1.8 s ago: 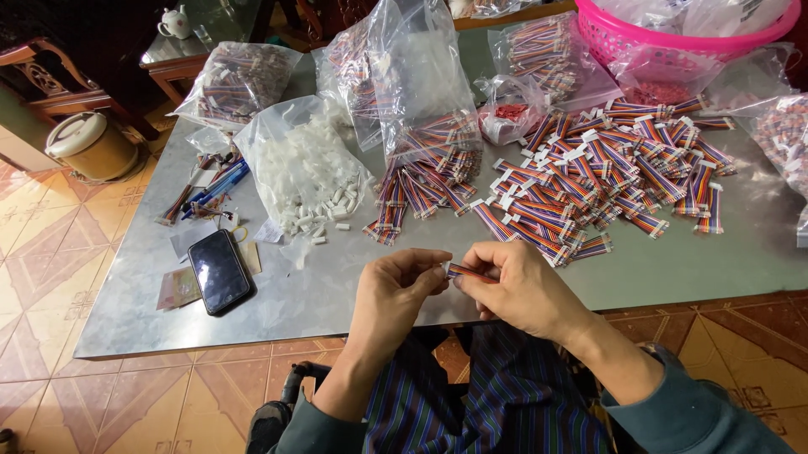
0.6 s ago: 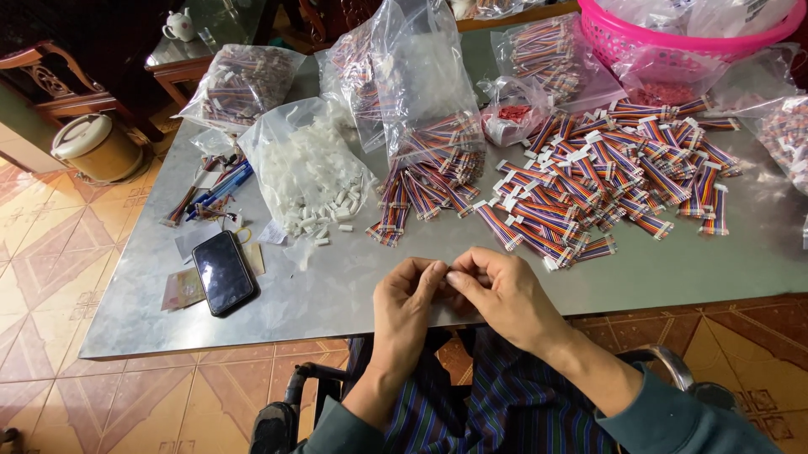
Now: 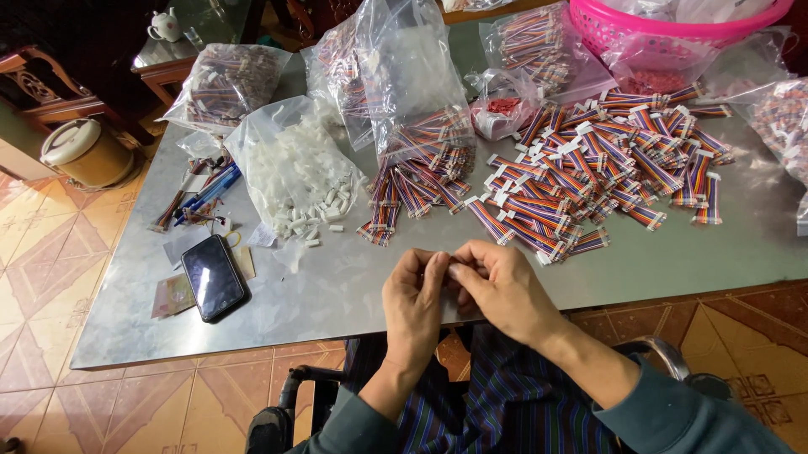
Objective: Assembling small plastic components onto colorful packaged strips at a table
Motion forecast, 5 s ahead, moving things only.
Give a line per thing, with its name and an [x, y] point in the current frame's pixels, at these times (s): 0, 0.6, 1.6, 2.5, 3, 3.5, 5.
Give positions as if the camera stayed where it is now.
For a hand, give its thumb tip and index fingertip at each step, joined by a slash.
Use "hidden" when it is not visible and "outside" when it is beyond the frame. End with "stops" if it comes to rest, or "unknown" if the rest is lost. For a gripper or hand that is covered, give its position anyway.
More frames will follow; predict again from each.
striped ribbon cable: [465, 267] [509, 211] [506, 233] stops
striped ribbon cable: hidden hidden [448, 263] [460, 306] [436, 276] [456, 260] [456, 273]
small white plastic connector: hidden [485, 194] [479, 221] stops
left hand: [439, 253]/[447, 268] [458, 215]/[447, 207] [447, 287]/[418, 274] [448, 275]/[442, 281] [425, 263]/[422, 273] [340, 232]/[336, 234] [428, 267]/[434, 260]
right hand: [448, 270]/[442, 277] [521, 218]/[519, 210] [439, 269]/[441, 272] [439, 289]/[450, 305] [430, 273]/[424, 278] [445, 262]/[447, 270] [441, 273]/[450, 292]

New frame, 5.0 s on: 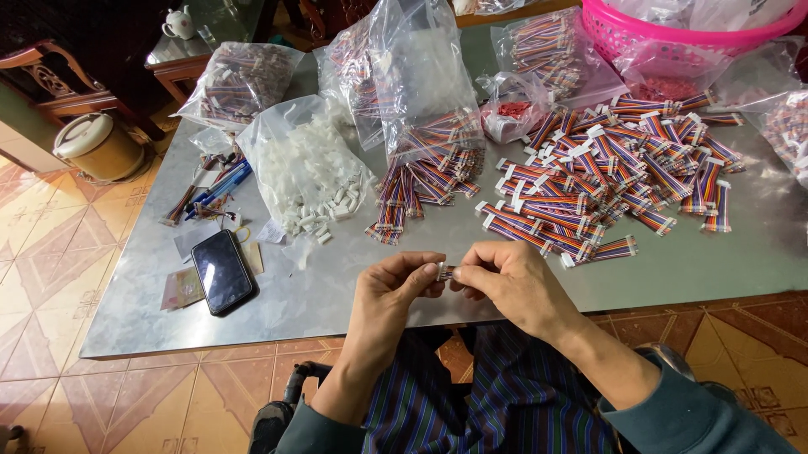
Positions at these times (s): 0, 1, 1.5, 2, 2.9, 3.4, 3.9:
striped ribbon cable: [465, 272] [471, 269] [467, 271] [460, 272] [461, 273] [496, 241] [507, 224]
small white plastic connector: [441, 271] [447, 268] [444, 269] [438, 267] [459, 244] [470, 232] [485, 217]
left hand: [436, 265]/[442, 259] [443, 272]/[448, 255] [442, 269]/[446, 255] [433, 260]/[440, 265] [433, 260]/[437, 279] [416, 236]/[392, 220] [363, 198]/[366, 197]
right hand: [449, 272]/[458, 291] [460, 269]/[463, 280] [455, 278]/[462, 289] [445, 273]/[442, 280] [442, 277]/[442, 287] [481, 243]/[479, 245] [482, 250]/[483, 238]

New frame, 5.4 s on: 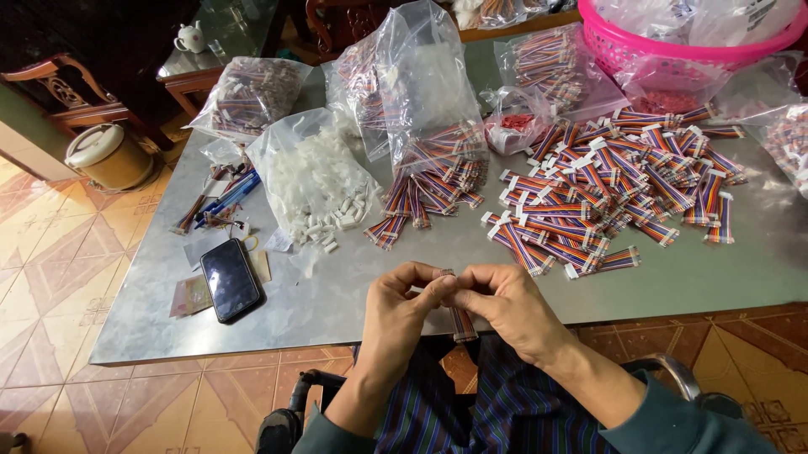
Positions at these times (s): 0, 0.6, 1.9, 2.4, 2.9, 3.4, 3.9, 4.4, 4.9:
striped ribbon cable: [460, 313] [452, 283] [468, 270] [466, 275] [468, 280] [473, 281] [478, 275] [474, 278] [470, 275]
small white plastic connector: hidden hidden [412, 262] [441, 270] [445, 274] [452, 277] [454, 273] [451, 274] [447, 270]
left hand: [453, 279]/[451, 284] [442, 274]/[439, 278] [411, 266]/[414, 256] [434, 265]/[443, 259] [438, 269]/[446, 264] [447, 280]/[450, 267] [446, 276]/[450, 263] [444, 276]/[450, 263] [440, 271]/[442, 259]
right hand: [444, 294]/[444, 300] [443, 284]/[440, 297] [459, 270]/[459, 279] [458, 276]/[460, 281] [460, 276]/[466, 292] [468, 285]/[472, 300] [463, 272]/[467, 284] [459, 284]/[467, 294] [457, 279]/[461, 289]

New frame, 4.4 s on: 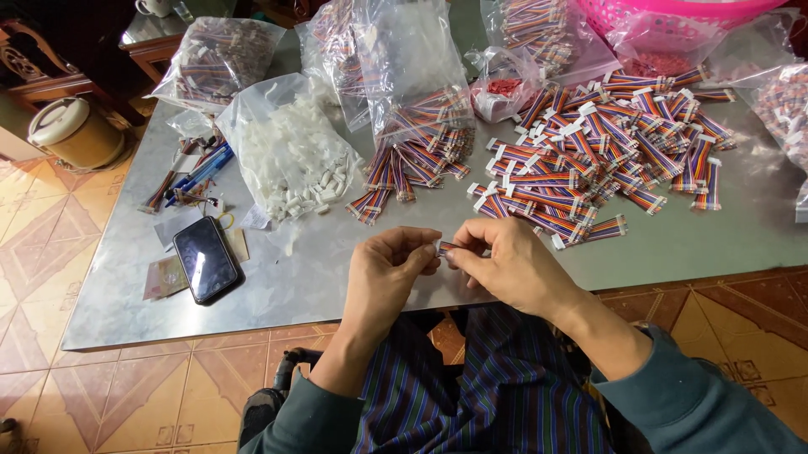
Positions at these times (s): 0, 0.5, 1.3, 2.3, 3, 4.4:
striped ribbon cable: [462, 251] [458, 248] [447, 254] [500, 208] [495, 214] [498, 207]
small white plastic connector: [438, 247] [433, 244] hidden [480, 203] stops
left hand: [432, 250]/[437, 236] [427, 245]/[429, 232] [426, 240]/[437, 251] [380, 208]/[371, 191] [371, 184]/[375, 171] [442, 256]/[442, 250]
right hand: [447, 258]/[455, 267] [444, 252]/[449, 263] [437, 248]/[433, 263] [487, 214]/[488, 194] [484, 227]/[484, 208] [435, 261]/[442, 272]

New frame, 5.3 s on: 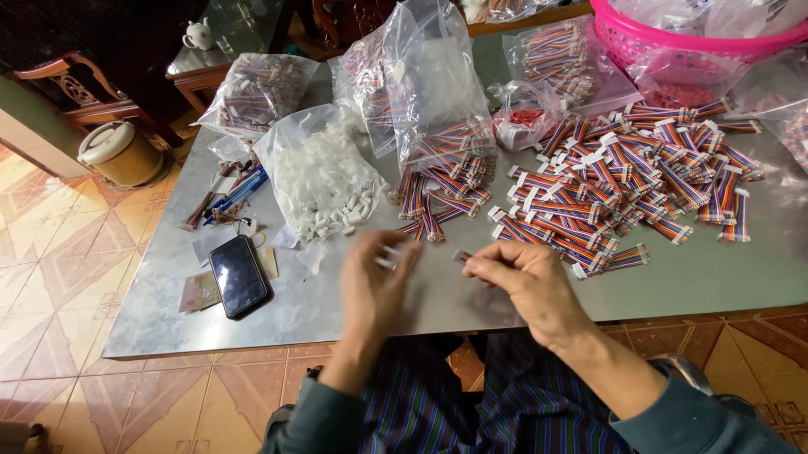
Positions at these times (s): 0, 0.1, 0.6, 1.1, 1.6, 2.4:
left hand: [424, 247]/[407, 240] [363, 238]/[354, 227] [386, 252]/[378, 248] [458, 282]/[446, 271] [436, 261]/[444, 255] [444, 259]/[453, 255]

